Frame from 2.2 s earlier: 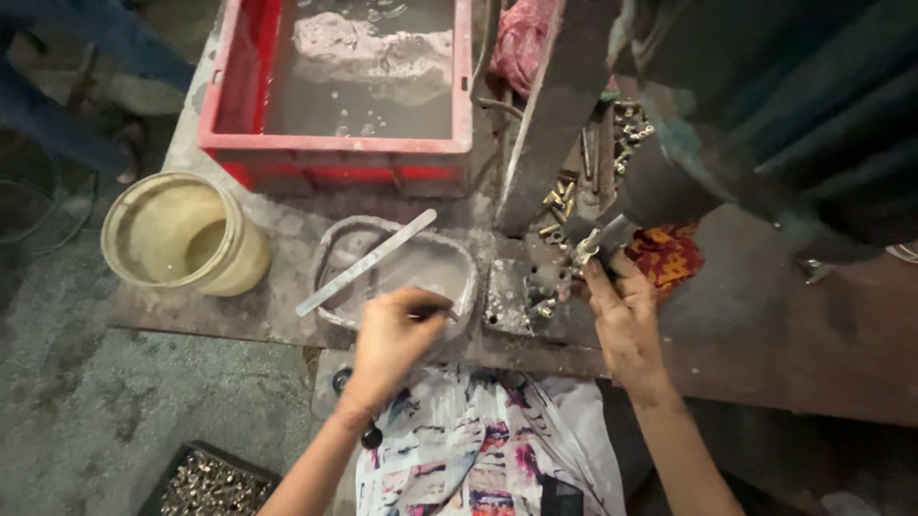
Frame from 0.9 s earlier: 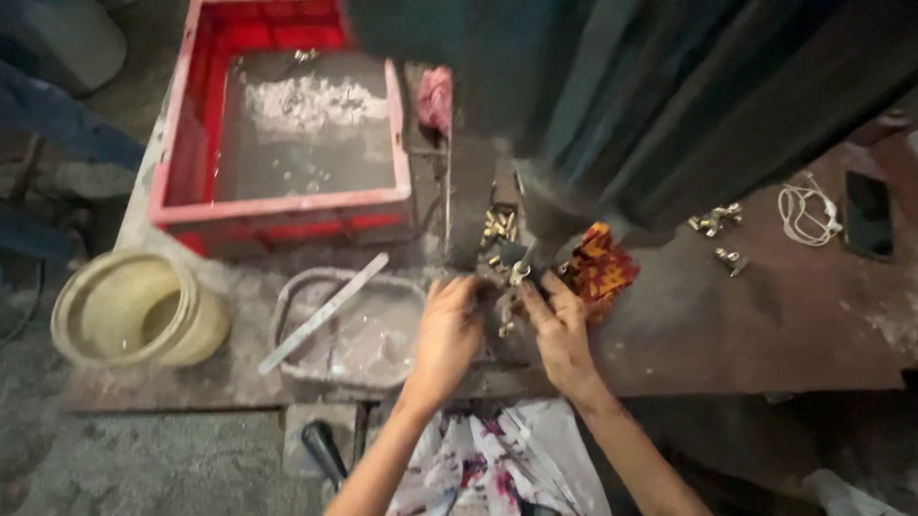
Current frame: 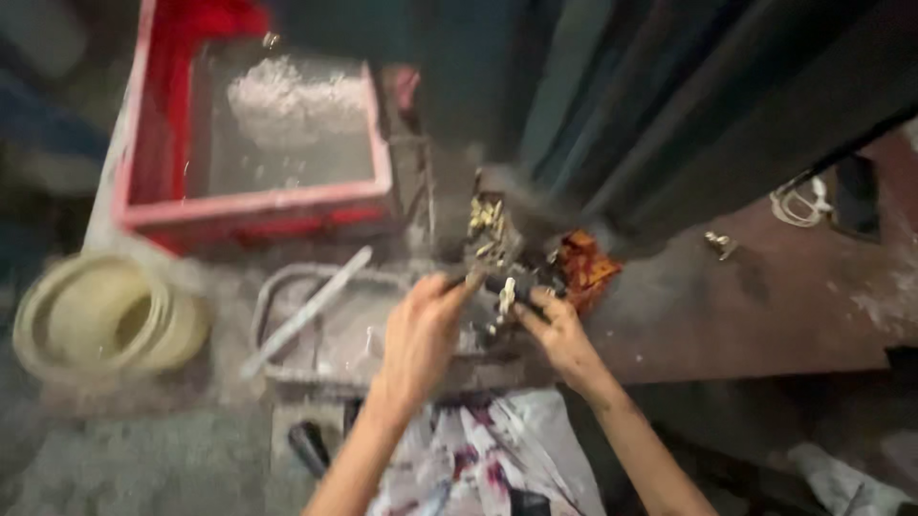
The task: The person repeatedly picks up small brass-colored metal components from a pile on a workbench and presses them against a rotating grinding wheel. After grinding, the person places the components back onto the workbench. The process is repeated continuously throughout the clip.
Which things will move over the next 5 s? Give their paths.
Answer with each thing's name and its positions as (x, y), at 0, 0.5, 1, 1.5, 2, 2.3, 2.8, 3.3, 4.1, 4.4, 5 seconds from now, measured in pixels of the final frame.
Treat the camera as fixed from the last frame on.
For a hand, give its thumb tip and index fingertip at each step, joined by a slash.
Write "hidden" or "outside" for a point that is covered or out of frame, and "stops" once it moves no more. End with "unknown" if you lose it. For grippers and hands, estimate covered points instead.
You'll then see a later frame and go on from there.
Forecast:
red and orange patterned cloth: (585, 268) (585, 268) (585, 268) (585, 268) (585, 268) (597, 235) hidden hidden hidden hidden hidden
black holder block: (514, 288) (509, 320) (527, 279) (518, 282) (533, 281) (521, 282) (524, 250) (522, 252) (507, 261) (513, 258) (516, 256)
brass valve fitting: (505, 312) (513, 295) (521, 277) (508, 276) (509, 270) (496, 285) (500, 264) (496, 266) (485, 267) (489, 266) (493, 256)
handful of brass fittings: hidden hidden hidden hidden hidden hidden (668, 133) (668, 133) (620, 141) (628, 172) (634, 268)
left hand: (462, 308)/(485, 270) (381, 308)/(385, 290) (510, 298)/(510, 264) (506, 304)/(503, 267) (542, 360)/(551, 319) (632, 278)/(643, 252) (593, 281)/(596, 244) (605, 198)/(596, 163) (610, 185)/(591, 137) (620, 216)/(607, 173) (612, 335)/(620, 290)
right hand: (520, 319)/(515, 306) (511, 350)/(512, 333) (522, 293)/(517, 275) (508, 302)/(502, 285) (514, 287)/(504, 277) (505, 286)/(523, 265) (522, 276)/(521, 246) (521, 284)/(520, 253) (518, 270)/(504, 247) (517, 275)/(509, 242) (508, 279)/(502, 262)

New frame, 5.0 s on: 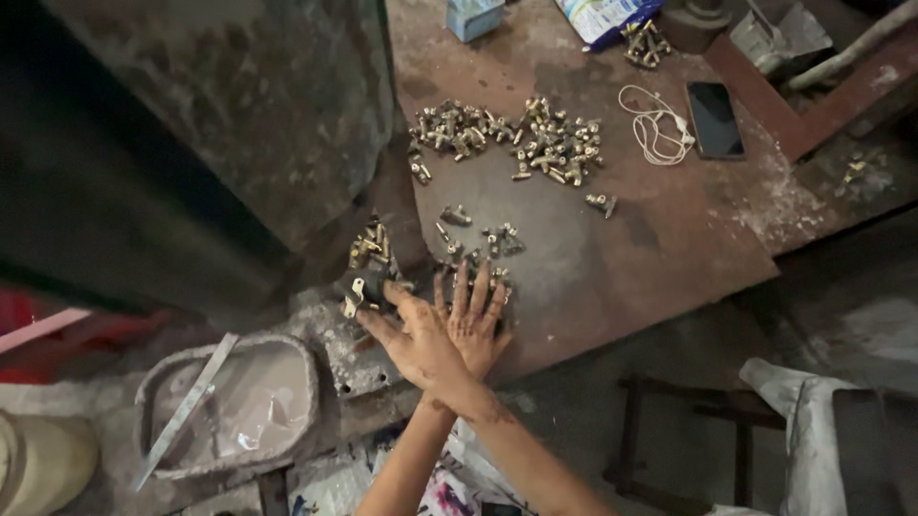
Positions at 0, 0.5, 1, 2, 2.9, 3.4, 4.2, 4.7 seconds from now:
handful of brass fittings: (476, 272) (471, 301) stops
brass valve fitting: hidden hidden (444, 426) (373, 341) (366, 365) stops
small brass pin: hidden hidden hidden hidden (261, 432) (265, 420) (365, 389) hidden
left hand: (511, 328)/(503, 283) (491, 243)/(493, 228) (441, 429)/(448, 424) (390, 376)/(399, 340) (267, 446)/(270, 432) (266, 428)/(268, 413) (363, 417)/(356, 401) (346, 371)/(341, 322)
right hand: (362, 320)/(364, 300) (360, 317)/(370, 295) (375, 309)/(364, 295) (378, 308)/(361, 289) (365, 324)/(353, 310) (366, 322)/(356, 304) (360, 325)/(348, 313) (364, 324)/(354, 307)

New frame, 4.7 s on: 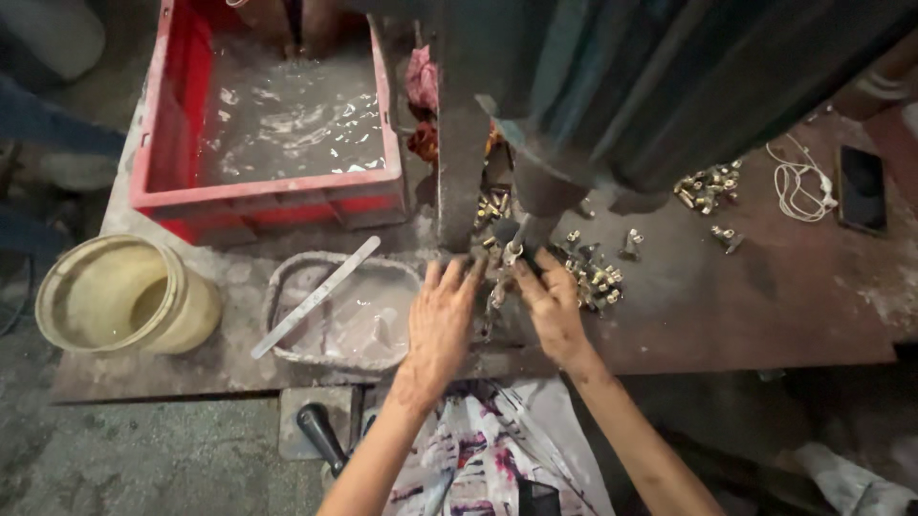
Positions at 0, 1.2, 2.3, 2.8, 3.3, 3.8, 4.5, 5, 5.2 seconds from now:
black holder block: (516, 239) (506, 360) (514, 269) (526, 261) (530, 250) (517, 253) (518, 238) (498, 234) (499, 233)
brass valve fitting: (496, 294) (496, 294) (503, 263) (507, 257) (512, 249) (496, 257) (510, 244) (496, 243) (497, 244)
small brass pin: hidden hidden hidden hidden hidden hidden (472, 362) (411, 336) (384, 325)
left hand: (469, 304)/(482, 258) (483, 355)/(495, 337) (498, 322)/(502, 303) (584, 275)/(581, 248) (537, 304)/(543, 296) (550, 246)/(553, 225) (460, 380)/(468, 354) (388, 354)/(390, 334) (381, 331)/(386, 320)
right hand: (517, 263)/(507, 246) (515, 383)/(502, 341) (518, 288)/(538, 318) (519, 274)/(525, 250) (504, 261)/(496, 245) (507, 271)/(513, 250) (514, 266)/(502, 256) (505, 255)/(489, 243) (504, 256)/(489, 243)

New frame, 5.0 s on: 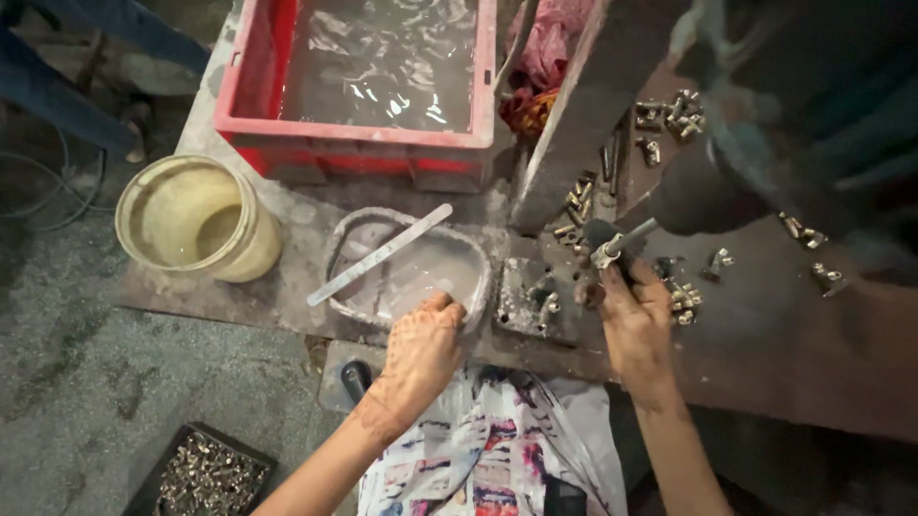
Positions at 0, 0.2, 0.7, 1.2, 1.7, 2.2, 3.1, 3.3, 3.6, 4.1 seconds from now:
black holder block: (608, 245) (609, 244) (609, 255) (606, 261) (697, 264) (687, 329) (634, 320) (628, 308) (633, 292) (728, 306)
small brass pin: (484, 328) (458, 309) (539, 342) (550, 333) hidden hidden hidden hidden hidden hidden
left hand: (452, 338)/(458, 318) (455, 315)/(460, 304) (531, 360)/(531, 345) (548, 357)/(542, 322) (538, 331)/(567, 301) (712, 512)/(730, 437) (593, 429)/(595, 374) (595, 435)/(592, 385) (577, 456)/(577, 417) (569, 454)/(568, 416)
right hand: (611, 270)/(595, 252) (608, 270)/(594, 252) (606, 279)/(593, 261) (603, 284)/(590, 268) (669, 268)/(681, 247) (663, 342)/(663, 334) (605, 330)/(625, 311) (596, 324)/(626, 299) (601, 318)/(625, 294) (703, 334)/(720, 309)

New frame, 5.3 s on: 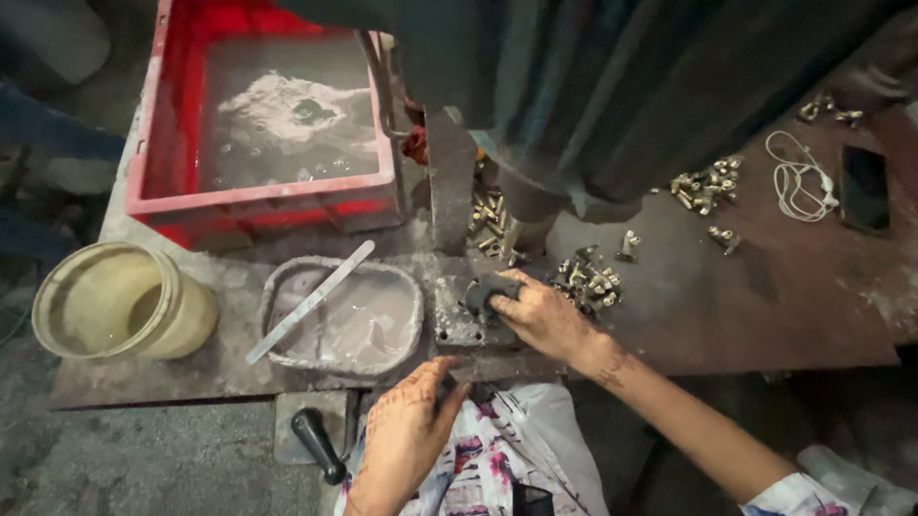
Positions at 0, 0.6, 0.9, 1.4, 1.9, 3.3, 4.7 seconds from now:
black holder block: (492, 295) (603, 300) (581, 291) (594, 325) (540, 317) (521, 274) (526, 279)
brass valve fitting: (487, 300) (487, 300) (495, 303) (508, 308) (524, 314) (510, 262) (516, 272)
left hand: (461, 387)/(450, 360) (457, 305)/(458, 277) (520, 295)/(524, 262) (549, 302)/(552, 283) (512, 326)/(505, 284) (465, 348)/(466, 311) (499, 318)/(533, 273)
right hand: (505, 312)/(493, 298) (588, 314)/(604, 300) (572, 307)/(587, 296) (580, 336)/(589, 325) (530, 333)/(518, 316) (509, 277)/(501, 277) (524, 295)/(515, 277)

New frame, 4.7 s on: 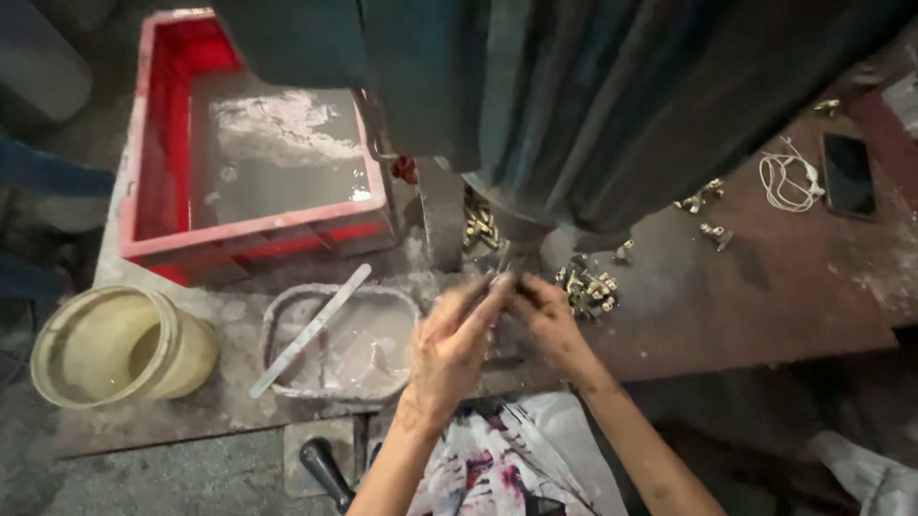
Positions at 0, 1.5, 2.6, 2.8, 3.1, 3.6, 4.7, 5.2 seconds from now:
black holder block: (514, 284) (504, 260) (496, 255) (498, 252) (497, 269) (491, 249) (500, 245) (495, 253)
brass valve fitting: (502, 280) (499, 253) (494, 259) (496, 257) (489, 274) (490, 255) (499, 255) (493, 261)
brass valve fitting: hidden hidden (535, 342) (547, 355) (491, 320) hidden (468, 313) (468, 313)
small brass pin: hidden hidden hidden hidden hidden hidden (393, 351) (460, 343)
left hand: (485, 331)/(514, 284) (489, 279)/(471, 253) (531, 347)/(524, 340) (529, 376)/(530, 356) (496, 345)/(511, 313) (538, 303)/(536, 287) (386, 352)/(390, 341) (454, 358)/(449, 346)
right hand: (512, 301)/(503, 283) (498, 284)/(489, 281) (512, 275)/(493, 270) (509, 274)/(493, 273) (508, 277)/(497, 254) (510, 267)/(497, 248) (501, 265)/(490, 255) (498, 272)/(486, 264)

